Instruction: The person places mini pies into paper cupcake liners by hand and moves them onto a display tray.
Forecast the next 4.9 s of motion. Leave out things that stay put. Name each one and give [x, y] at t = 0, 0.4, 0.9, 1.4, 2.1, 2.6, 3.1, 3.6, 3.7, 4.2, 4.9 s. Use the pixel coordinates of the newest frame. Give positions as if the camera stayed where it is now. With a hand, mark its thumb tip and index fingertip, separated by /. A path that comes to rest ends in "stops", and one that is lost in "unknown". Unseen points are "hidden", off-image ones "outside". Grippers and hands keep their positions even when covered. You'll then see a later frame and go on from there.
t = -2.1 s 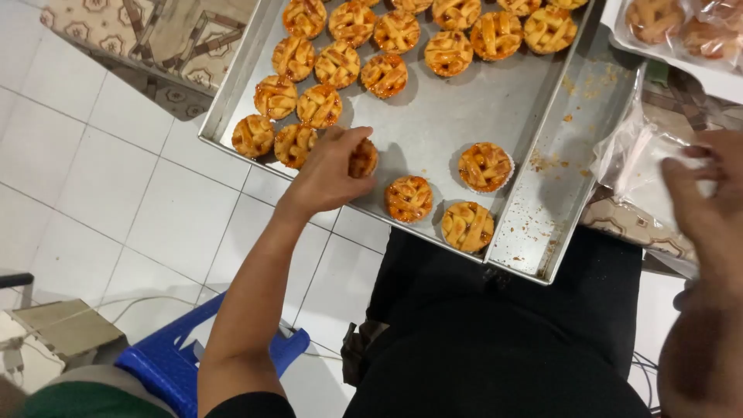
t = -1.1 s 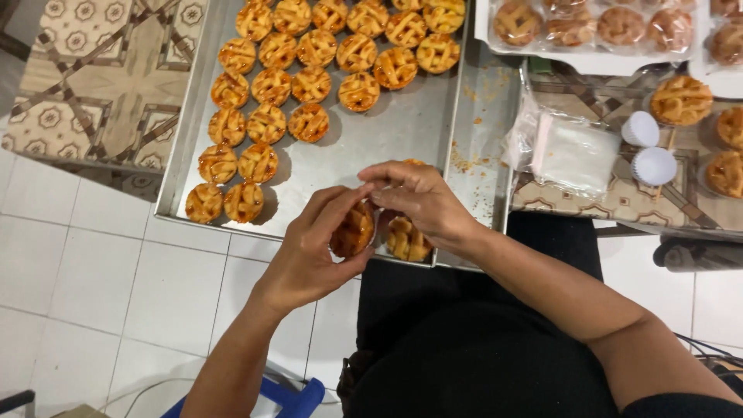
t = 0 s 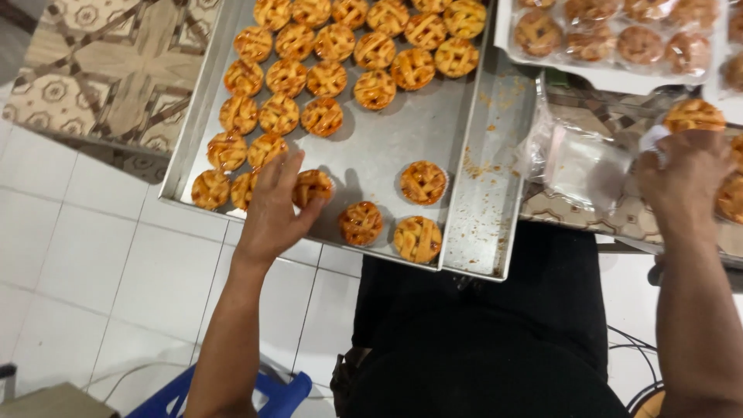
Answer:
stack of white paper liners: [654, 140] [525, 170] [440, 212] [442, 226] [427, 235] [432, 227] [441, 213] [454, 213] [458, 216] [579, 137] hidden
white paper liner: hidden hidden hidden hidden hidden hidden hidden hidden hidden [439, 315] [390, 293]
left hand: [324, 198]/[301, 153] [368, 204]/[366, 178] [431, 204]/[433, 207] [450, 221]/[447, 215] [456, 233]/[453, 223] [449, 228]/[452, 212] [450, 218]/[448, 211] [451, 212]/[453, 216] [450, 215]/[452, 222] [432, 293]/[437, 304] [394, 289]/[388, 278]
right hand: [647, 158]/[655, 143] [531, 189]/[533, 187] [457, 236]/[450, 209] [484, 235]/[474, 199] [485, 263]/[475, 213] [488, 254]/[476, 207] [476, 222]/[469, 191] [476, 218]/[473, 197] [476, 204]/[472, 193] [569, 132]/[594, 97] [447, 80]/[465, 36]

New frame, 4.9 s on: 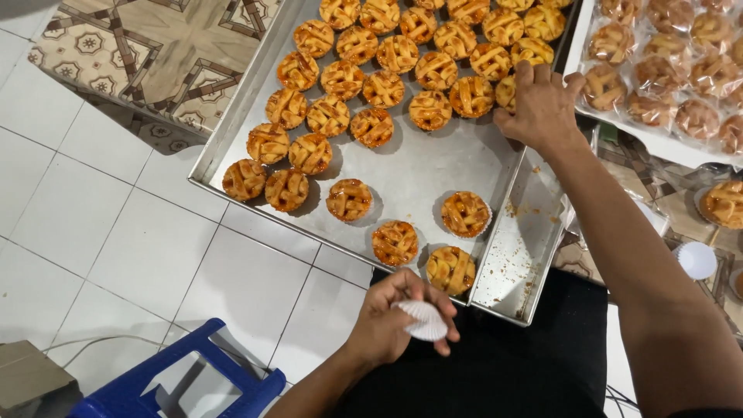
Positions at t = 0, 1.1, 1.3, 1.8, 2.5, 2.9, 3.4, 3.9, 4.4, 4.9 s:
mini lattice pie: [510, 93] [422, 251] [419, 251] [418, 247] [437, 221] [473, 166] [482, 160] [476, 166] [490, 167] [490, 167]
white paper liner: [423, 319] hidden hidden hidden [404, 233] [431, 200] [460, 165] [467, 169] [476, 174] hidden
left hand: [426, 315]/[424, 303] [404, 223]/[426, 216] [403, 225]/[426, 218] [395, 229]/[424, 217] [395, 216]/[425, 200] [369, 220]/[404, 212] [363, 192]/[366, 167] [390, 204]/[376, 223] [403, 223]/[395, 196] [631, 251]/[621, 229]
right hand: [498, 110]/[524, 70] [419, 281]/[427, 225] [413, 275]/[421, 226] [410, 265]/[422, 223] [430, 243]/[439, 189] [466, 182]/[474, 139] [471, 182]/[474, 137] [465, 171]/[463, 156] [641, 171]/[637, 164] [690, 217]/[700, 207]

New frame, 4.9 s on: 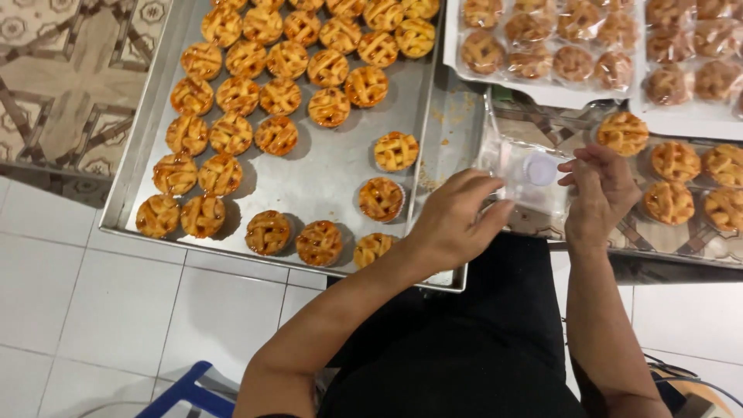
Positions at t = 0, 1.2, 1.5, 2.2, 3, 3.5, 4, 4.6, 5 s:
stack of white paper liners: [539, 170] [584, 235] [591, 248] [610, 269] [559, 238] [551, 176] [570, 163] stops
white paper liner: hidden hidden hidden hidden hidden [488, 245] [447, 230] [361, 243] [277, 285]
left hand: [511, 204]/[507, 185] [611, 227]/[587, 234] [608, 245]/[603, 236] [624, 269]/[626, 257] [546, 228]/[549, 239] [482, 223]/[493, 233] [439, 217]/[419, 200] [355, 226]/[358, 220] [284, 265]/[280, 263]
right hand: [577, 159]/[583, 148] [615, 240]/[620, 216] [639, 275]/[635, 233] [652, 308]/[649, 254] [582, 233]/[576, 218] [577, 173]/[565, 175] [453, 241]/[461, 205] [360, 217]/[354, 223] [289, 208]/[280, 203]

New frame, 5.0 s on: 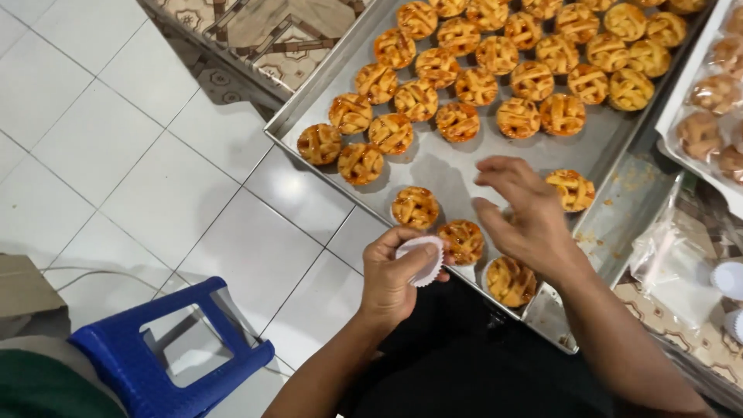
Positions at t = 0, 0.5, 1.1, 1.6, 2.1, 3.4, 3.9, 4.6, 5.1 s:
mini lattice pie: [360, 164] [360, 164] [360, 164] [358, 167] [376, 228] [500, 191] [492, 199] stops
white paper liner: [421, 260] [369, 258] [360, 252] [355, 249] [369, 243] hidden hidden [477, 220] hidden
left hand: [440, 245]/[431, 241] [361, 247]/[369, 228] [343, 239]/[360, 222] [329, 236]/[356, 218] [338, 229]/[366, 211] [420, 197]/[438, 156] [345, 204]/[388, 181] [388, 212]/[411, 197] [554, 238]/[542, 203]
right hand: [478, 196]/[475, 188] [380, 180]/[369, 140] [373, 193]/[352, 143] [370, 189]/[344, 140] [382, 263]/[368, 189] [491, 218]/[507, 157] [487, 226]/[489, 172] [523, 222]/[531, 158] [698, 250]/[733, 216]

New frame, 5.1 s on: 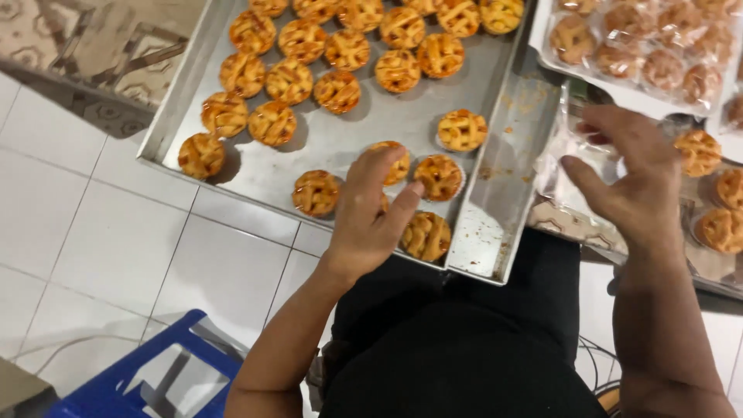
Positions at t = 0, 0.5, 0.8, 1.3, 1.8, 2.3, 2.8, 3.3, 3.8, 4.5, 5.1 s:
stack of white paper liners: [634, 171] [634, 171] [640, 163] outside outside outside outside outside outside outside outside
left hand: [416, 187]/[406, 154] [620, 194]/[629, 179] [618, 175]/[634, 168] outside outside outside outside outside outside outside outside
right hand: [563, 156]/[582, 114] outside outside outside outside outside outside outside outside outside outside

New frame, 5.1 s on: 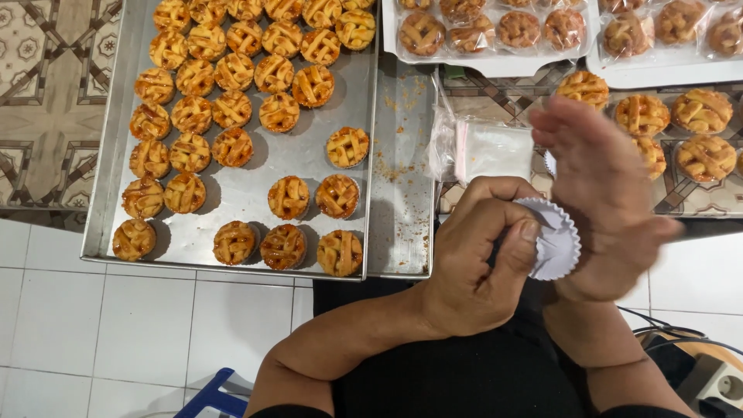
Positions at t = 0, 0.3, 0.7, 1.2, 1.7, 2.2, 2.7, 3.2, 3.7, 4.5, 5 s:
stack of white paper liners: [548, 238] [548, 233] [549, 226] [565, 145] [510, 129] [503, 125] [503, 125] [503, 125] [503, 125] [503, 125] hidden
white paper liner: hidden hidden [521, 198] [509, 187] [457, 197] [441, 210] [480, 241] [479, 254] [454, 259] [427, 257] [321, 246]
left hand: [526, 229]/[529, 232] [532, 226]/[530, 234] [501, 186]/[524, 180] [491, 187]/[498, 206] [448, 183]/[442, 170] [426, 196]/[424, 183] [467, 269]/[456, 241] [488, 297]/[461, 234] [464, 263]/[445, 229] [430, 263]/[418, 229] [331, 232]/[327, 224]
right hand: [673, 228]/[565, 121] [709, 309]/[708, 198] [724, 251]/[677, 157] [545, 156]/[554, 122] [533, 92]/[527, 77] [520, 201]/[529, 138] [505, 225]/[510, 147] [510, 235]/[511, 153] [486, 240]/[498, 163] [463, 238]/[461, 167] [378, 165]/[366, 110]

